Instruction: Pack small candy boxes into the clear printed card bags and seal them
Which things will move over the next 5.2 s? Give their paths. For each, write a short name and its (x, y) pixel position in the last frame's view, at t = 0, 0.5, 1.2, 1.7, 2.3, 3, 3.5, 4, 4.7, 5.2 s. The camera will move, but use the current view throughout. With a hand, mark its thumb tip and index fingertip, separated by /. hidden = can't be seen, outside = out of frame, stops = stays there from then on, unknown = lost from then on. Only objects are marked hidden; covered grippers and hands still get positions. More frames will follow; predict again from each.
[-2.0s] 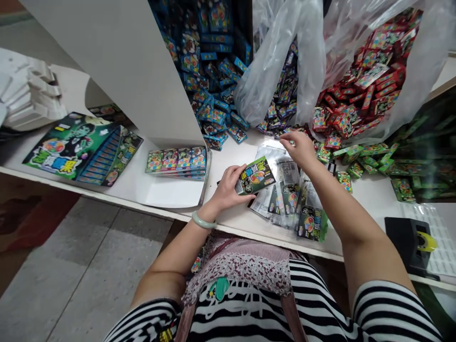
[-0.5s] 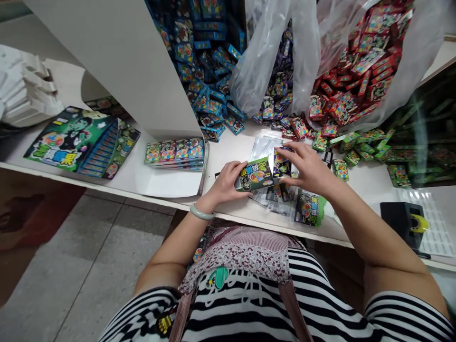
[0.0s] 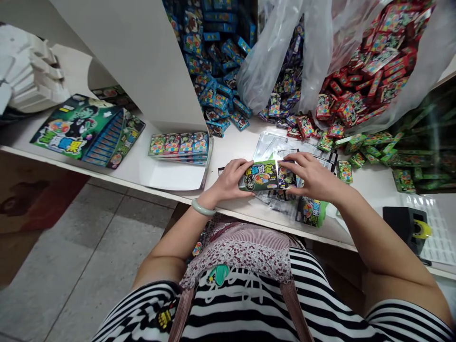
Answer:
green and black printed card bag: (259, 177) (266, 174) (247, 171) (238, 166) (262, 169) (264, 173) (271, 181) (271, 203) stops
small blue candy box: (239, 121) (239, 121) (238, 117) (254, 128) (292, 158) (282, 163) (281, 159) hidden hidden hidden
left hand: (255, 194)/(256, 160) (258, 194)/(258, 159) (246, 194)/(238, 156) (240, 189)/(229, 154) (258, 190)/(254, 155) (257, 193)/(253, 160) (267, 180)/(261, 154) (267, 187)/(265, 179) (272, 181)/(268, 182) (270, 189)/(271, 188)
right hand: (287, 187)/(277, 163) (279, 185)/(276, 154) (238, 122)/(244, 123) (260, 133)/(261, 130) (293, 169)/(298, 142) (284, 174)/(281, 157) (288, 171)/(293, 153) (288, 184)/(291, 185) (281, 183)/(286, 183) (285, 191)/(286, 190)

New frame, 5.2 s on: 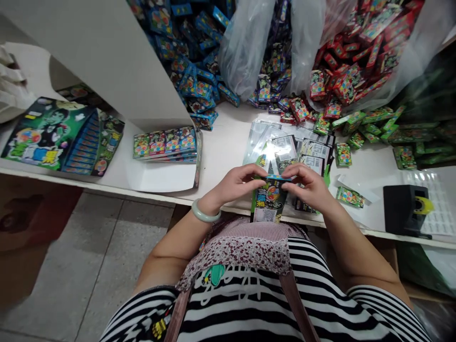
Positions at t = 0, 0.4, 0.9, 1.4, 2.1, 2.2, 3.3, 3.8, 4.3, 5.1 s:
green and black printed card bag: (269, 199) (268, 194) (271, 194) (275, 197) (269, 196) (269, 196) (160, 155) (160, 138) stops
green and black printed card bag: hidden hidden hidden hidden hidden hidden (283, 162) (276, 170) (284, 162) (270, 165)
left hand: (264, 181)/(265, 180) (259, 173)/(258, 170) (263, 172)/(261, 169) (272, 175)/(269, 174) (269, 176)/(264, 171) (269, 178)/(264, 169) (158, 157)/(151, 158) (145, 154)/(155, 157) (166, 154)/(157, 148) (271, 178)/(261, 154)
right hand: (280, 181)/(281, 181) (326, 172)/(321, 167) (361, 183)/(362, 185) (309, 173)/(312, 176) (267, 172)/(273, 171) (267, 173)/(271, 171) (276, 172)/(278, 169) (262, 175)/(263, 172) (284, 156)/(283, 150) (267, 146)/(269, 135)

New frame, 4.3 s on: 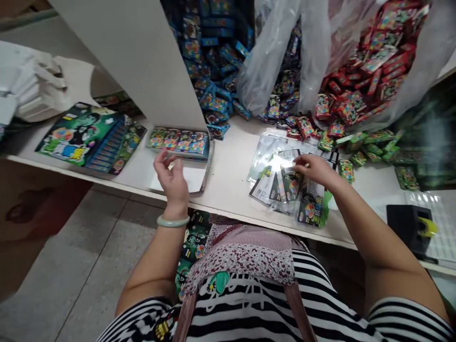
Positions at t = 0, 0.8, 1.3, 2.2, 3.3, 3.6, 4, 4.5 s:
green and black printed card bag: (290, 174) (276, 176) (274, 175) (270, 168) (278, 207) (281, 209) stops
left hand: (183, 158)/(176, 153) (276, 188)/(268, 165) (266, 180)/(263, 161) (261, 162)/(261, 153) (270, 184)/(270, 177) (275, 181)/(276, 175) (281, 181)/(278, 180) (281, 189)/(280, 189)
right hand: (291, 169)/(289, 163) (274, 158)/(277, 148) (280, 156)/(282, 155) (277, 176)/(281, 163) (291, 190)/(291, 179) (297, 183)/(299, 182) (294, 186)/(297, 184) (295, 191)/(296, 189)

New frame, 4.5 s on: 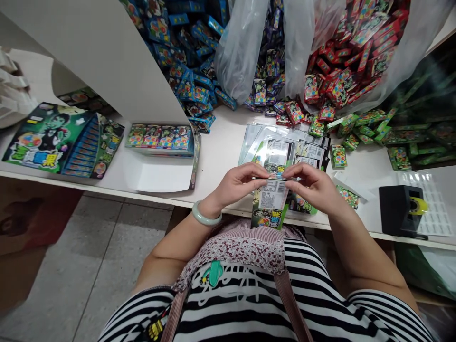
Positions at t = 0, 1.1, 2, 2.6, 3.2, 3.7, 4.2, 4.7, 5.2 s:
green and black printed card bag: (270, 201) (270, 200) (269, 199) (276, 201) (268, 199) (273, 201) (262, 161) (274, 169) (268, 162)
small green candy box: (338, 157) (338, 157) (338, 157) (338, 157) (338, 157) (338, 157) (337, 155) (346, 143) (307, 157)
left hand: (268, 181)/(268, 180) (261, 173)/(262, 173) (261, 172)/(261, 171) (274, 177)/(270, 176) (274, 176)/(267, 175) (277, 180)/(269, 172) (242, 158)/(234, 150) (266, 182)/(270, 153) (262, 179)/(267, 147)
right hand: (284, 182)/(285, 180) (350, 170)/(348, 169) (345, 179)/(347, 181) (311, 176)/(315, 178) (266, 172)/(275, 173) (276, 172)/(276, 171) (333, 160)/(341, 158) (350, 144)/(347, 141) (304, 165)/(315, 148)

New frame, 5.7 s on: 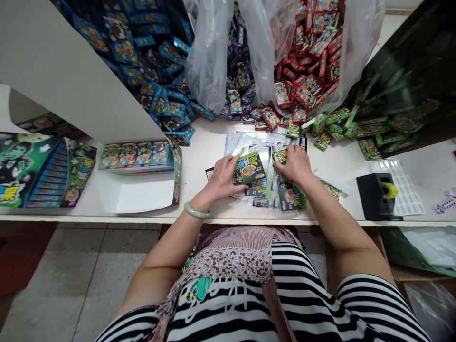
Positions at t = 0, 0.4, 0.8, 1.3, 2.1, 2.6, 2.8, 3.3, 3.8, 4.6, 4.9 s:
green and black printed card bag: (247, 169) (243, 171) (249, 178) (243, 174) (245, 180) (237, 176) (240, 178) (236, 174) (234, 176) (244, 177) (241, 177)
small green candy box: (281, 156) (280, 155) (272, 177) (258, 171) hidden hidden hidden hidden hidden hidden hidden
small red candy box: hidden hidden hidden hidden hidden hidden (302, 92) (287, 124) (280, 160) (260, 170) hidden
left hand: (245, 186)/(241, 155) (241, 188)/(238, 156) (246, 196)/(246, 161) (244, 192)/(238, 160) (243, 195)/(242, 165) (237, 192)/(233, 161) (238, 193)/(234, 161) (236, 190)/(230, 159) (236, 193)/(228, 162) (243, 196)/(237, 161) (242, 194)/(233, 160)
right hand: (275, 162)/(286, 149) (281, 171)/(277, 145) (276, 187)/(260, 168) (263, 171)/(255, 159) (263, 163)/(261, 153) (285, 123)/(284, 118) (302, 98)/(308, 93) (290, 127)/(291, 122) (284, 167)/(276, 145) (258, 183)/(251, 157) (254, 162)/(246, 155)

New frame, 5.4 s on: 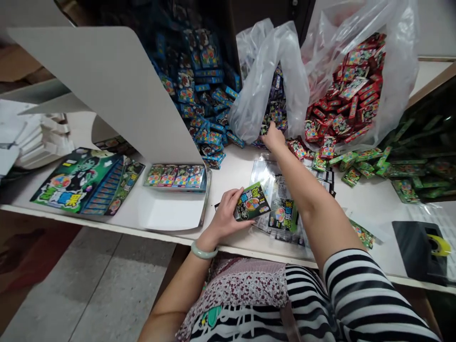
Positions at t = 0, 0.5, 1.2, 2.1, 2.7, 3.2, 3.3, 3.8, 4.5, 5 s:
green and black printed card bag: (250, 203) (253, 203) (250, 205) (251, 203) (260, 209) (261, 211) (263, 213) (260, 208) (232, 215) (241, 207)
small purple candy box: (265, 131) (264, 138) (261, 142) (291, 194) (289, 216) (291, 219) (291, 218) (273, 210) hidden hidden
small blue candy box: hidden hidden hidden (216, 165) (216, 165) (216, 165) (216, 165) (216, 165) (213, 161) (285, 180)
left hand: (253, 220)/(245, 187) (255, 221)/(248, 188) (253, 223)/(246, 190) (255, 222)/(246, 189) (260, 228)/(258, 193) (261, 230)/(259, 195) (262, 232)/(261, 196) (263, 228)/(257, 192) (240, 241)/(226, 199) (248, 228)/(235, 193)
right hand: (262, 137)/(270, 124) (260, 140)/(269, 131) (258, 148)/(268, 138) (288, 187)/(291, 171) (298, 222)/(280, 199) (300, 225)/(278, 206) (298, 224)/(277, 206) (278, 212)/(269, 199) (217, 161)/(216, 158) (282, 181)/(278, 177)

